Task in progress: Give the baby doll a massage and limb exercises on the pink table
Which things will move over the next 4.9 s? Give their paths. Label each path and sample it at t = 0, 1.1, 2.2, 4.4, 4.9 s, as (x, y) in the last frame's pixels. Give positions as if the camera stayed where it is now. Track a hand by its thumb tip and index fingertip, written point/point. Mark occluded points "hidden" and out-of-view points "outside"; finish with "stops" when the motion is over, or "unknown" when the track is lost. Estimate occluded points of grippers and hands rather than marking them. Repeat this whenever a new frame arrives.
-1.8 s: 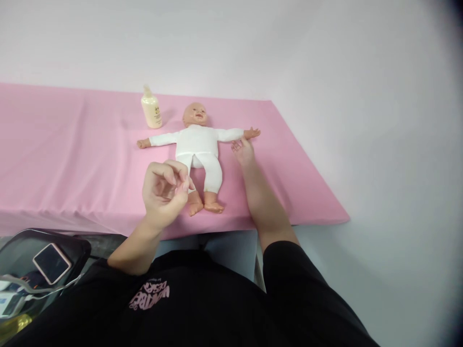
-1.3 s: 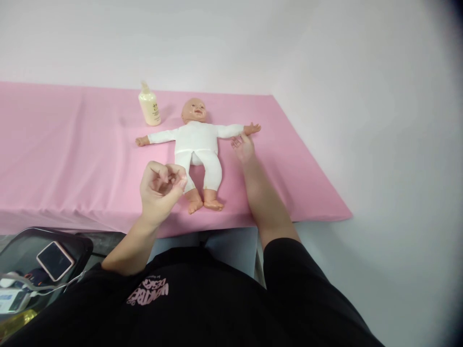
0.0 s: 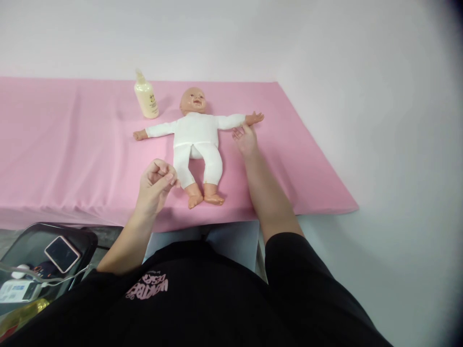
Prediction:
baby doll in white outfit: (196, 135) (197, 134) (203, 132) (194, 121) (187, 112)
left hand: (176, 173)/(163, 174) (178, 165)/(176, 163) (191, 190)/(195, 173) (173, 137)/(181, 155) unknown
right hand: (241, 120)/(243, 117) (239, 119)/(240, 118) (239, 121)/(239, 117) (217, 132)/(221, 117) (220, 131)/(227, 116)

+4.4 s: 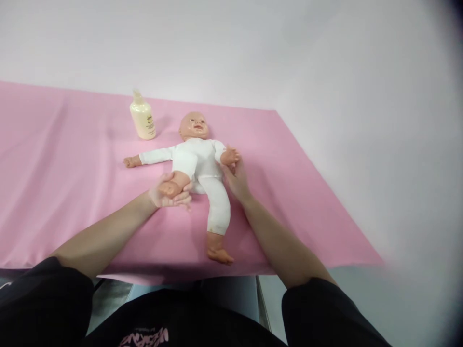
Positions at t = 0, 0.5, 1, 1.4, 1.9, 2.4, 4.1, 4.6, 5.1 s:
right hand: (222, 164)/(226, 147) (224, 162)/(232, 145) (248, 153)/(246, 150) (219, 169)/(219, 153) (235, 156)/(243, 139) (243, 152)/(252, 143) (251, 156)/(247, 156) (248, 156)/(244, 154) (246, 151)/(244, 147)

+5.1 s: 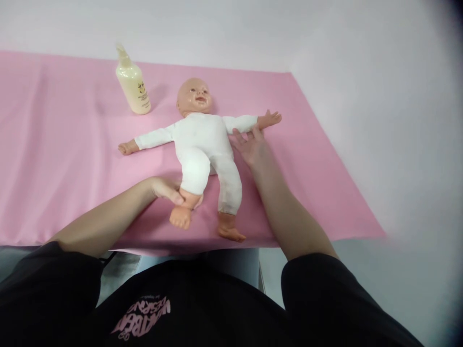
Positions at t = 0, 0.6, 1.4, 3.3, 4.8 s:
left hand: (181, 204)/(190, 207) (191, 171)/(199, 187) (182, 136)/(187, 169) (182, 210)/(181, 211) (161, 213)/(184, 205)
right hand: (253, 123)/(250, 119) (221, 143)/(222, 128) (228, 137)/(232, 124) unknown

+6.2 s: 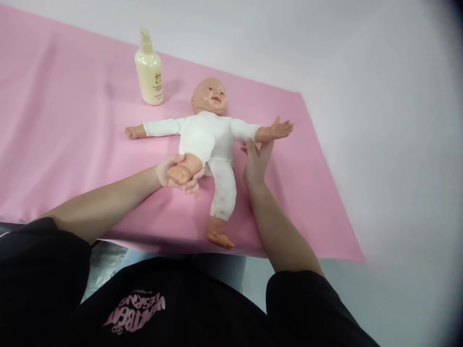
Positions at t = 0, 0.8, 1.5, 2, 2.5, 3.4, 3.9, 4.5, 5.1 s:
left hand: (184, 153)/(190, 181) (169, 208)/(187, 203) (198, 143)/(197, 170) (190, 159)/(198, 182) unknown
right hand: (246, 139)/(263, 124) (257, 136)/(262, 130) (235, 144)/(246, 130) (239, 141)/(249, 129) (256, 136)/(265, 130) (243, 140)/(254, 129) (257, 136)/(264, 129) (252, 138)/(269, 124) (251, 138)/(264, 127)

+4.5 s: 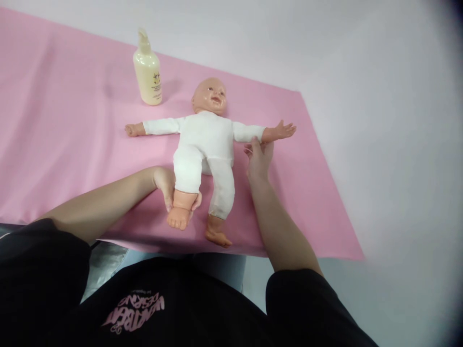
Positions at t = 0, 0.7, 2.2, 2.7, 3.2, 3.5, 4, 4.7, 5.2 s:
left hand: (159, 216)/(189, 204) (164, 207)/(188, 210) unknown
right hand: (251, 137)/(268, 124) (250, 138)/(263, 126) (252, 135)/(271, 121) (227, 148)/(231, 138) (262, 135)/(254, 138) (254, 136)/(262, 128) (227, 147)/(232, 137) (256, 138)/(253, 141) (226, 150)/(230, 139)

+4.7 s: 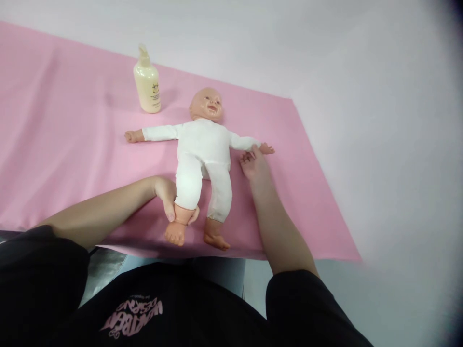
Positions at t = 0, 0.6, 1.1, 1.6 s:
left hand: (169, 227)/(183, 225) (190, 145)/(192, 171) (172, 216)/(183, 216) (159, 197)/(177, 206)
right hand: (252, 143)/(249, 146) (223, 155)/(226, 144) (249, 142)/(256, 135) (247, 142)/(259, 131)

